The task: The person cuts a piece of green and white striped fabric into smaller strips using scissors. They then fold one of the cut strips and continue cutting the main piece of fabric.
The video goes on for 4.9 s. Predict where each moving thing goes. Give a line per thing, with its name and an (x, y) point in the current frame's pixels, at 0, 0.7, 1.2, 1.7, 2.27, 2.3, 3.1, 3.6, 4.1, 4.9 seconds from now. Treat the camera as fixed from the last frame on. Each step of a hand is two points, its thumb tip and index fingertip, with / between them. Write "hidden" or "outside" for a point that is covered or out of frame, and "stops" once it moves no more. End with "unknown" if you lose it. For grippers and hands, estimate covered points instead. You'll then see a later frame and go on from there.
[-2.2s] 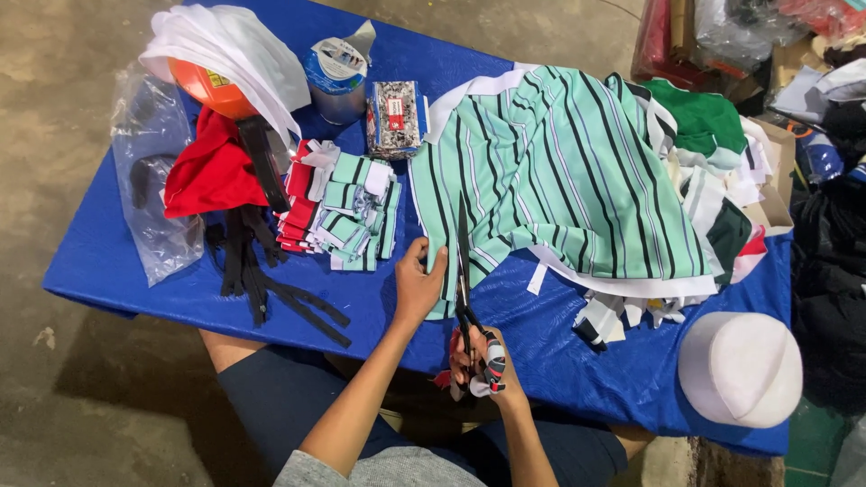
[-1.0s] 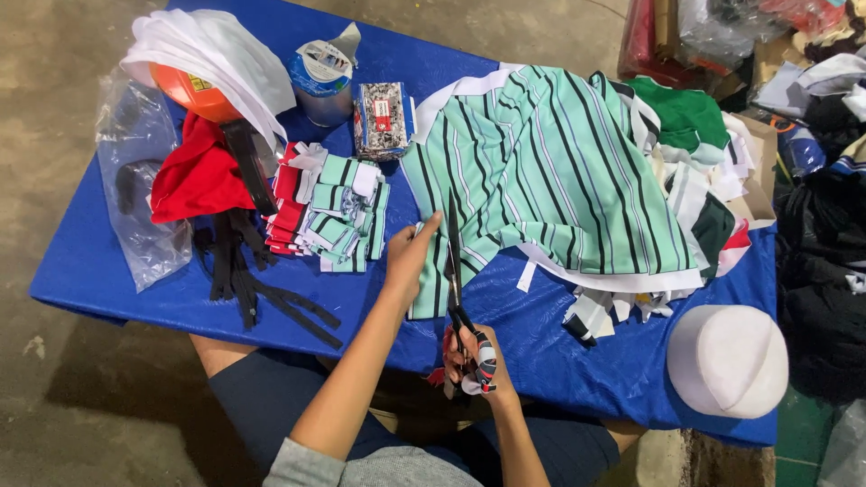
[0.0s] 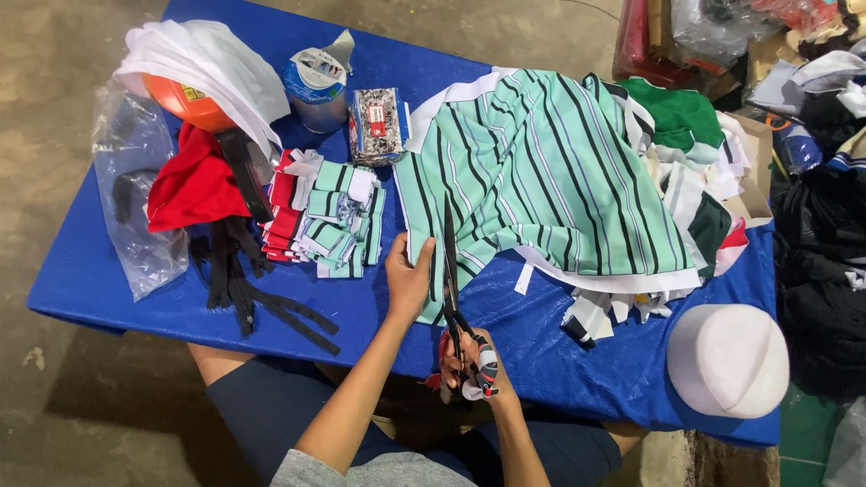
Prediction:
left hand: (434, 239)/(429, 246) (431, 236)/(425, 243) (431, 237)/(427, 243) (436, 238)/(433, 243) (431, 238)/(430, 243) (432, 238)/(430, 244) (432, 213)/(431, 223) (420, 240)/(417, 237) (424, 244)/(422, 239) (427, 242)/(426, 240)

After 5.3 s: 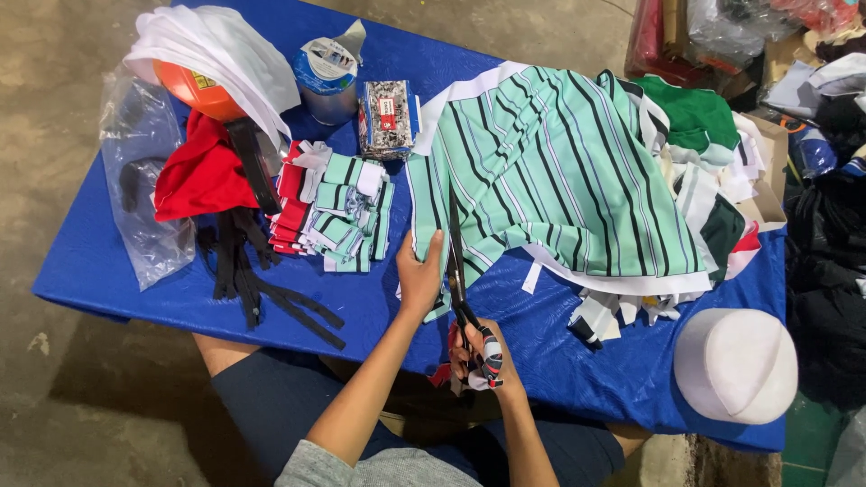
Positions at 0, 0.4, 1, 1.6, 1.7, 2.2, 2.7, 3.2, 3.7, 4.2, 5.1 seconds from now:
left hand: (434, 238)/(433, 237) (435, 237)/(434, 231) (421, 230)/(424, 228) (436, 225)/(429, 231) (440, 226)/(432, 233) (441, 227)/(432, 237) (441, 227)/(434, 237) (440, 228)/(433, 240) (436, 205)/(432, 201) (429, 221)/(434, 216) (427, 224)/(435, 223)

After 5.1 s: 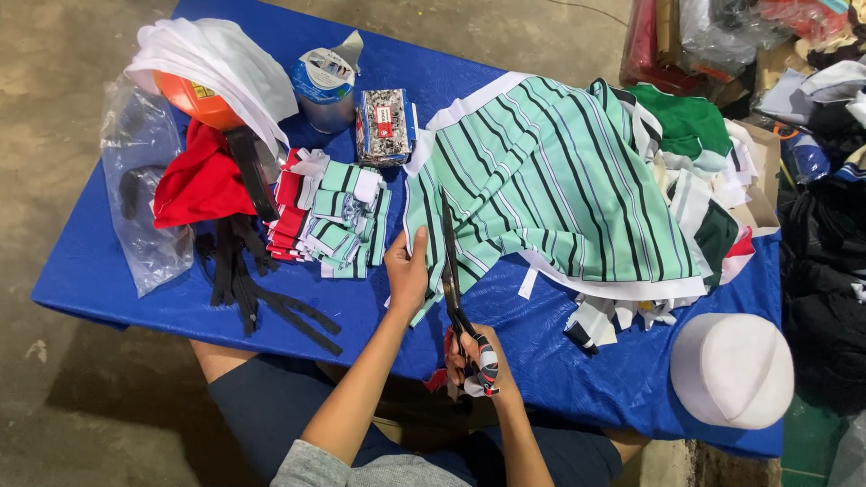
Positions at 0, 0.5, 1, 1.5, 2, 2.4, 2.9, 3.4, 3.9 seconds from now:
left hand: (422, 230)/(430, 229) (418, 237)/(425, 231) (420, 235)/(425, 226) (425, 212)/(397, 217) (423, 229)/(410, 261) (425, 230)/(419, 261) stops

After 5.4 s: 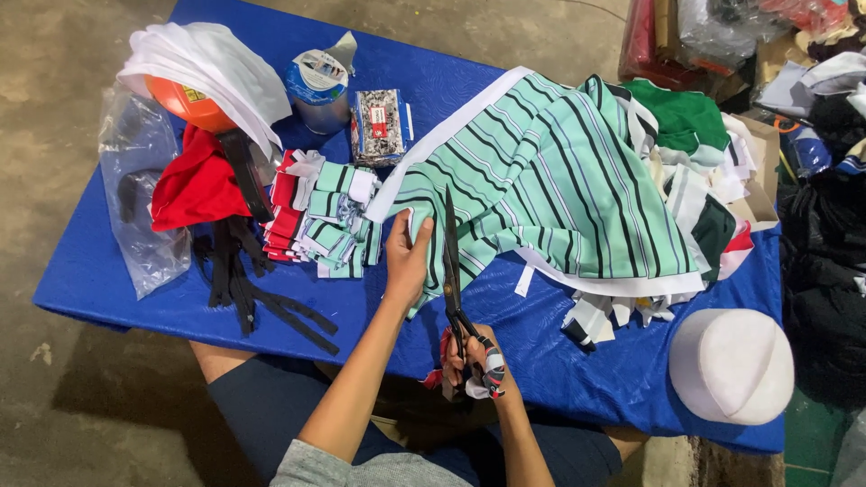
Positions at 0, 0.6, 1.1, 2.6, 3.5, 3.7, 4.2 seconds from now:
large black scissors with cloth-wrapped handles: (453, 300) (452, 301) (447, 307) (522, 314) (490, 220) (488, 215) (596, 251)
left hand: (425, 224)/(420, 217) (416, 208)/(414, 215) (470, 237)/(477, 218) (428, 277)/(424, 255) (413, 239)/(418, 218) (425, 227)/(426, 202) (448, 190)/(442, 155)
right hand: (461, 336)/(450, 351) (460, 331)/(449, 351) (460, 337)/(450, 358) (519, 364)/(532, 381) (481, 269)/(485, 275) (483, 270)/(483, 268) (575, 302)/(586, 296)

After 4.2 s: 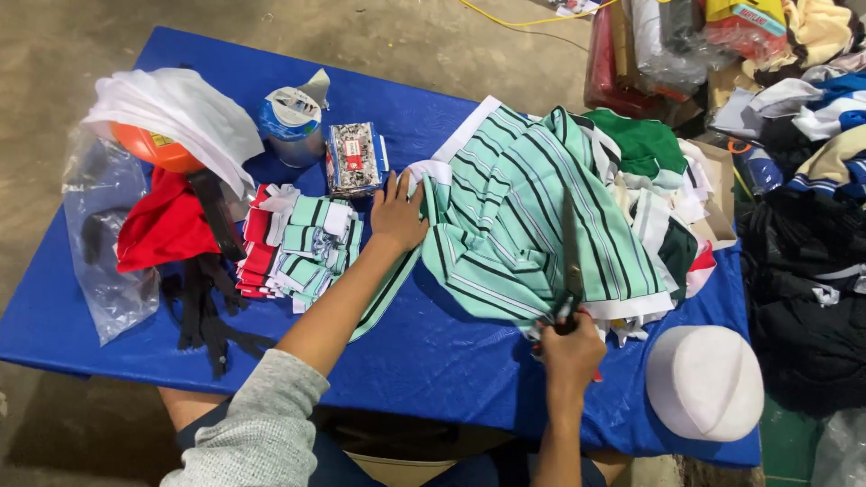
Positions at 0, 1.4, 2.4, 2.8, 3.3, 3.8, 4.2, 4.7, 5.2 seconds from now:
large black scissors with cloth-wrapped handles: (572, 275) (530, 262) (438, 351) (429, 327) (428, 323) (428, 322) (426, 322) (426, 315) (426, 315)
left hand: (427, 218)/(419, 184) (414, 248)/(398, 228) (408, 245)/(399, 229) (411, 259)/(394, 238) (411, 263)/(410, 257) stops
right hand: (555, 325)/(565, 319) (513, 316)/(514, 320) (443, 371)/(436, 406) (430, 347)/(426, 380) (427, 344)/(425, 374) (424, 343)/(426, 374) (417, 346)/(425, 377) (421, 335)/(428, 370) (419, 338)/(433, 372)

